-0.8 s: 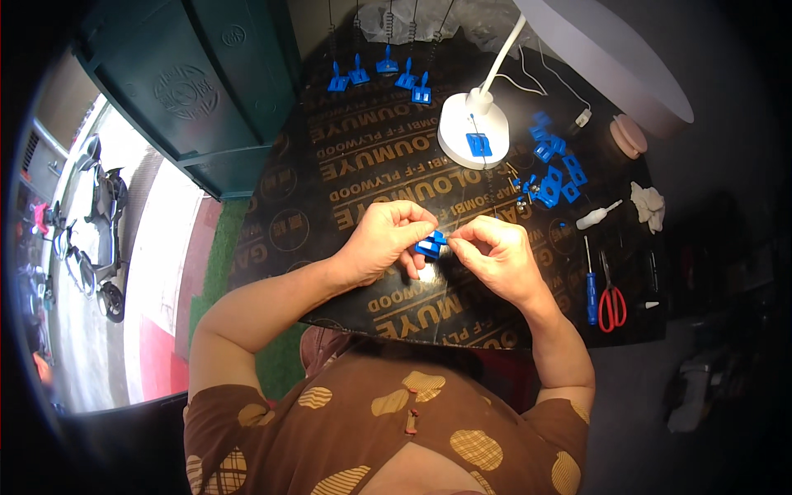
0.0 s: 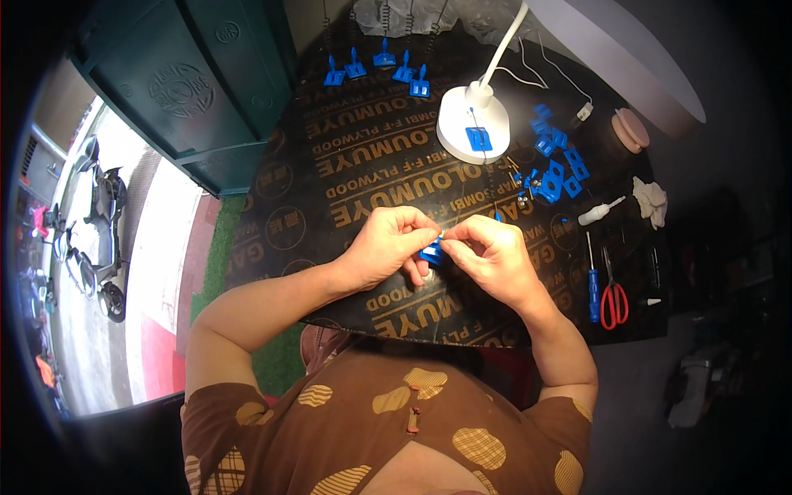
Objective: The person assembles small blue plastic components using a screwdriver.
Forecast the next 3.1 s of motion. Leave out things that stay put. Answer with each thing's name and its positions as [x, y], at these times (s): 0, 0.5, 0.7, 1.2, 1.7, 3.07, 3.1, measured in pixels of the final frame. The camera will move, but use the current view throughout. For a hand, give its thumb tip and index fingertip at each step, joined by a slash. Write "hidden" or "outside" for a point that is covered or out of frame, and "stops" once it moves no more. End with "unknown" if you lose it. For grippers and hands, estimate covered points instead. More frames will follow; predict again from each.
right hand: [450, 245]/[452, 241] [448, 241]/[447, 236] [446, 243]/[445, 236] [447, 239]/[446, 226] [447, 237]/[450, 231] [455, 230]/[453, 223] [453, 233]/[452, 223]

